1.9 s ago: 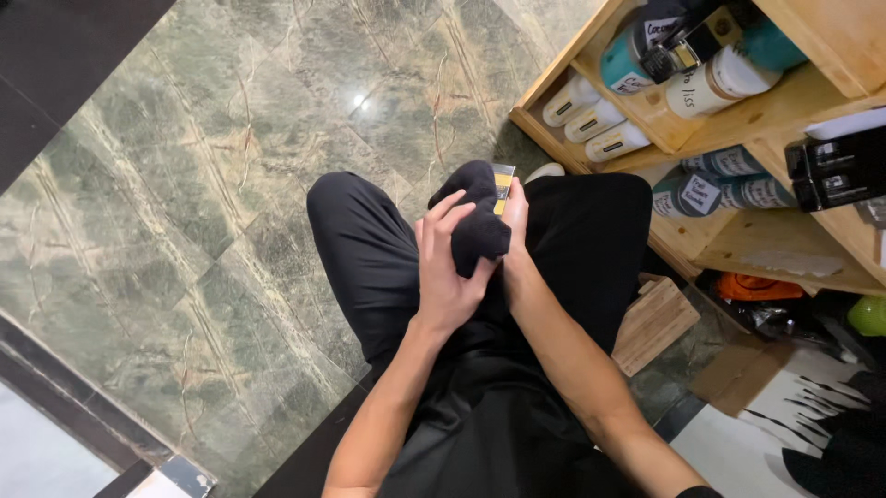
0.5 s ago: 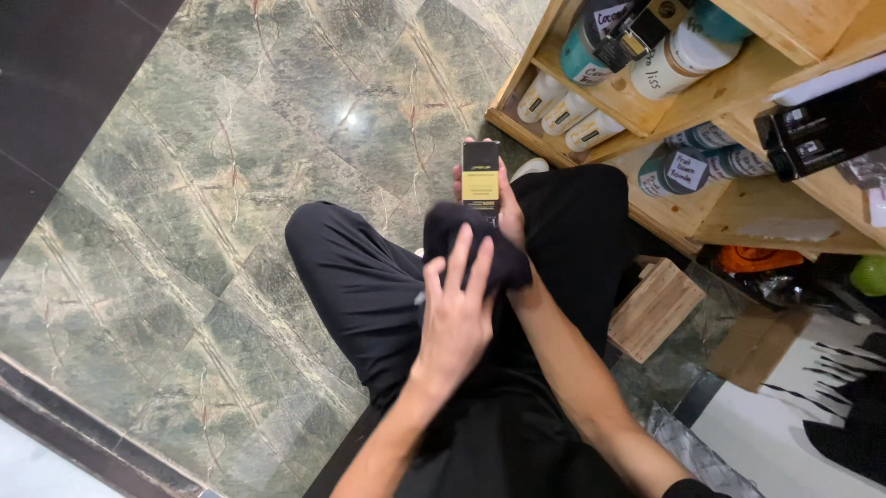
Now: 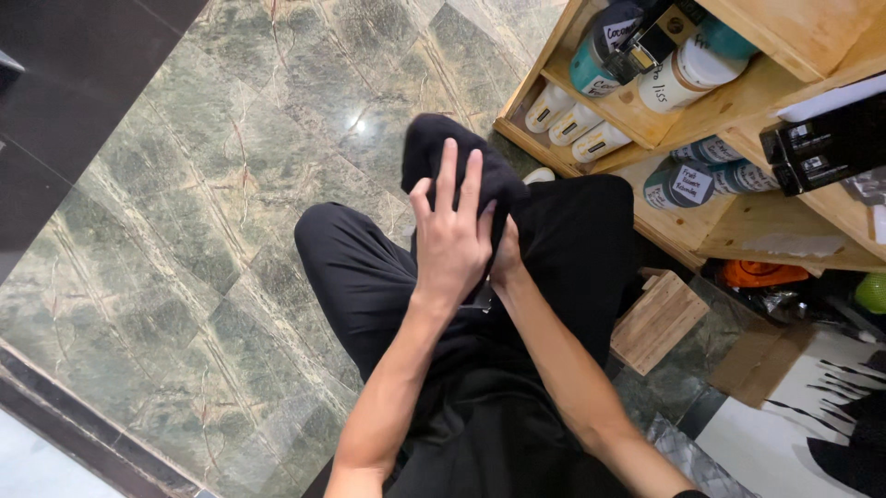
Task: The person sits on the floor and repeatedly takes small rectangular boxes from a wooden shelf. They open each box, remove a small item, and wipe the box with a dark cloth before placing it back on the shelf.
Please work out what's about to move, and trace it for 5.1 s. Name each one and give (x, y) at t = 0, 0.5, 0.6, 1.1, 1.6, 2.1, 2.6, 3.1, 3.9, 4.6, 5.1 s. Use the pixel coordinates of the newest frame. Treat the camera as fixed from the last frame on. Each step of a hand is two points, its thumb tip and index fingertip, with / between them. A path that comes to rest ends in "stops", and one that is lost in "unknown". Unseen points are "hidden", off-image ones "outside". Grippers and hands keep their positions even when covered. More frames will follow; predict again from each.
dark cloth: (457, 166) (482, 267) (476, 242) (490, 248) (468, 171) (490, 275) (416, 266) (470, 177) (483, 233) (501, 275) (497, 227)
black and gold box: (489, 198) (492, 199) (483, 185) (500, 188) (501, 202) (501, 215) (483, 218) (481, 203) (476, 177) (510, 206) (502, 173)
left hand: (498, 207)/(479, 163) (503, 312)/(503, 276) (502, 286)/(497, 247) (512, 293)/(511, 254) (502, 223)/(485, 171) (490, 316)/(501, 282) (386, 269)/(385, 262) (486, 230)/(473, 165) (500, 286)/(495, 227) (510, 324)/(519, 271) (511, 278)/(514, 226)
right hand: (502, 206)/(488, 180) (513, 178)/(503, 147) (505, 180)/(494, 148) (521, 178)/(510, 148) (502, 214)/(495, 182) (536, 191)/(508, 170) (513, 176)/(485, 171) (500, 199)/(486, 176) (499, 188)/(480, 164) (530, 181)/(498, 162) (516, 188)/(492, 164)

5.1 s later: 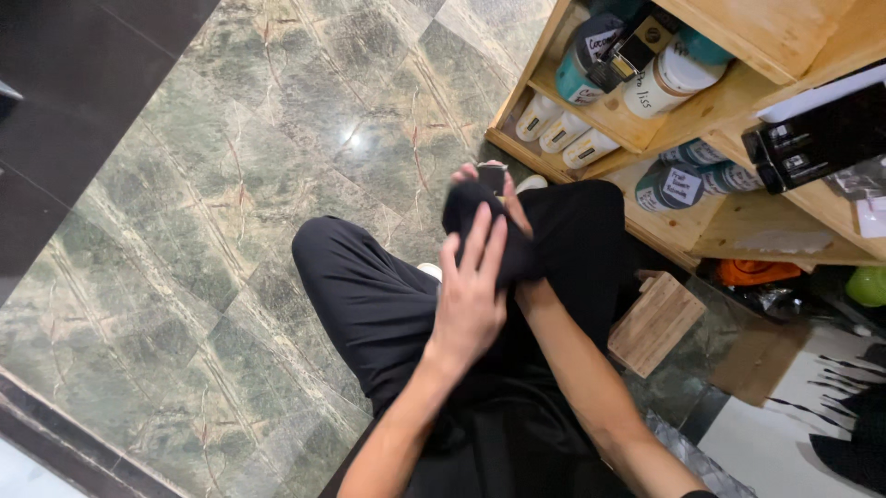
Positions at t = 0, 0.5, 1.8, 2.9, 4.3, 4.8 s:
dark cloth: (487, 232) (464, 200) (492, 267) (472, 211) (484, 256) (486, 235)
black and gold box: (491, 180) hidden (488, 206) hidden (478, 200) (482, 181)
left hand: (504, 282)/(504, 231) (479, 255)/(476, 195) (507, 312)/(501, 251) (500, 255)/(487, 205) (502, 299)/(493, 253) (506, 282)/(494, 231)
right hand: (507, 194)/(481, 171) (502, 228)/(495, 195) (510, 191)/(495, 170) (479, 212)/(465, 185) (491, 191)/(475, 168) (502, 194)/(469, 175)

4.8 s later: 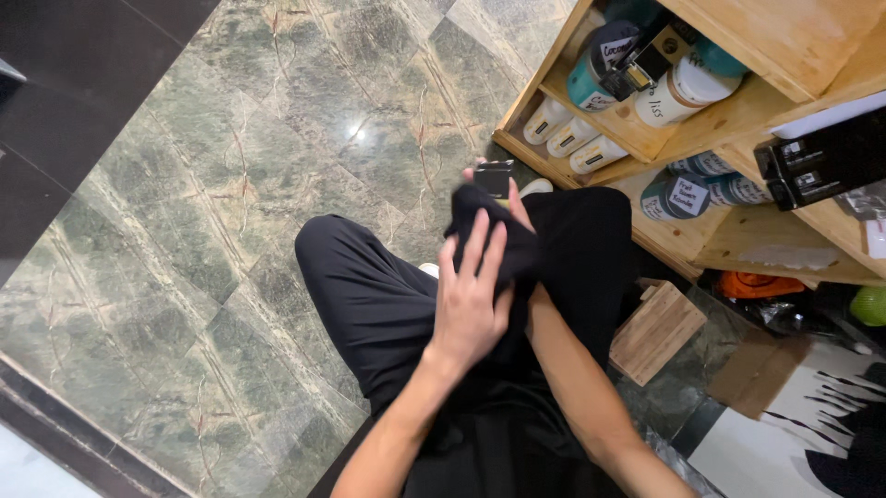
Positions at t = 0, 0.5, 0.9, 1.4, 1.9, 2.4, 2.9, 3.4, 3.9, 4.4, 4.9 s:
dark cloth: (496, 238) (448, 288) (508, 260) (487, 251) (491, 308) (506, 302) (520, 308) (502, 344) stops
black and gold box: (493, 183) (506, 220) (498, 196) (504, 229) (507, 222) (523, 217) (570, 200) outside outside outside outside
left hand: (514, 286)/(505, 235) (444, 289)/(431, 263) (510, 313)/(502, 246) (489, 282)/(490, 235) (499, 317)/(476, 274) (521, 312)/(496, 265) (553, 331)/(545, 314) (647, 81)/(673, 25) outside outside outside
right hand: (512, 196)/(479, 176) (539, 178)/(500, 157) (513, 192)/(483, 169) (523, 191)/(516, 171) (547, 182)/(502, 182) (548, 180)/(525, 166) (600, 186)/(576, 171) (645, 107)/(665, 65) (683, 46)/(678, 31) outside outside

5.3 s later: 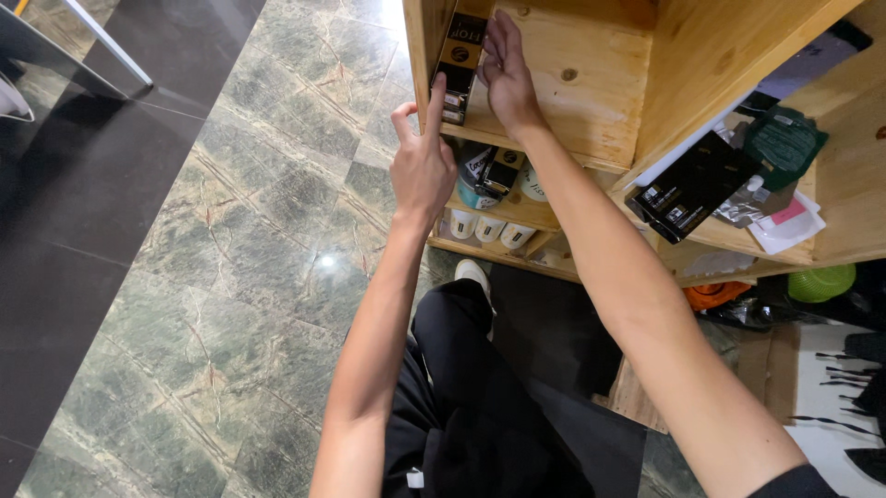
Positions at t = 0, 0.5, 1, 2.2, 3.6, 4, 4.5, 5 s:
black and gold box: (501, 170) (501, 170) (501, 170) (402, 337) (398, 373) (409, 357) stops
left hand: (429, 153)/(440, 87) (432, 153)/(439, 88) (504, 195)/(456, 155) (359, 378)/(328, 353) (337, 361)/(344, 361) (339, 378)/(340, 368) (329, 406)/(348, 409) (349, 387)/(347, 361)
right hand: (484, 57)/outside (476, 50)/outside (491, 53)/outside (452, 344)/(452, 314) (432, 407)/(427, 382) (458, 364)/(449, 342) (465, 358)/(456, 337) (464, 358)/(457, 336)

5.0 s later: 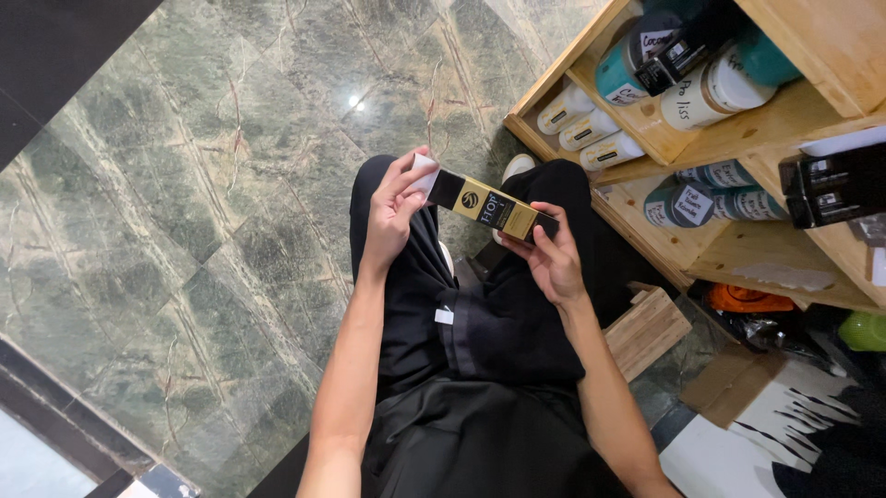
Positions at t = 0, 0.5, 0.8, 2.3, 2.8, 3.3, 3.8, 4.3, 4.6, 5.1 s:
black and gold box: (491, 208) (501, 196) (490, 206) (510, 266) (507, 267) (511, 266) (519, 255) (511, 260) (522, 261) (518, 256)
left hand: (424, 202)/(435, 176) (450, 201)/(458, 190) (442, 209)/(448, 204) (469, 139)/(458, 157) (461, 119)/(451, 142) (488, 144)/(482, 163) (520, 229)/(508, 230) (510, 235)/(492, 243) (513, 236)/(512, 223) (518, 226)/(528, 214)
right hand: (539, 234)/(538, 211) (546, 213)/(557, 169) (538, 221)/(542, 181) (493, 265)/(534, 235) (492, 270)/(530, 242) (497, 266)/(536, 239) (502, 262)/(552, 233) (499, 265)/(522, 227) (510, 255)/(532, 222) (503, 259)/(526, 225)

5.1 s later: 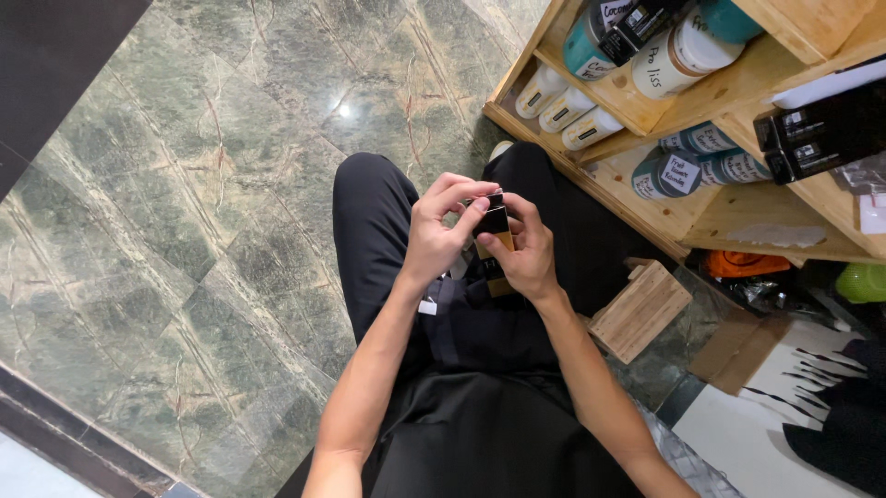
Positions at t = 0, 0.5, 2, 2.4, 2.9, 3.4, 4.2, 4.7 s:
dark cloth: (487, 329) (487, 329) (477, 321) (330, 257) (344, 261) (347, 300) stops
black and gold box: (494, 238) (498, 241) (500, 191) (496, 191) (478, 189) (447, 276) (457, 264) (459, 267)
left hand: (488, 207)/(497, 194) (491, 225)/(501, 209) (486, 316)/(490, 294) (372, 312)/(363, 297) (350, 300)/(347, 278) (328, 302)/(277, 294) (353, 338)/(320, 330) (373, 368)/(340, 334)
right hand: (482, 243)/(502, 207) (486, 244)/(520, 198) (511, 164)/(483, 162) (508, 161)/(479, 158) (486, 156)/(457, 156) (432, 235)/(410, 227) (445, 219)/(424, 212) (447, 227)/(427, 219)

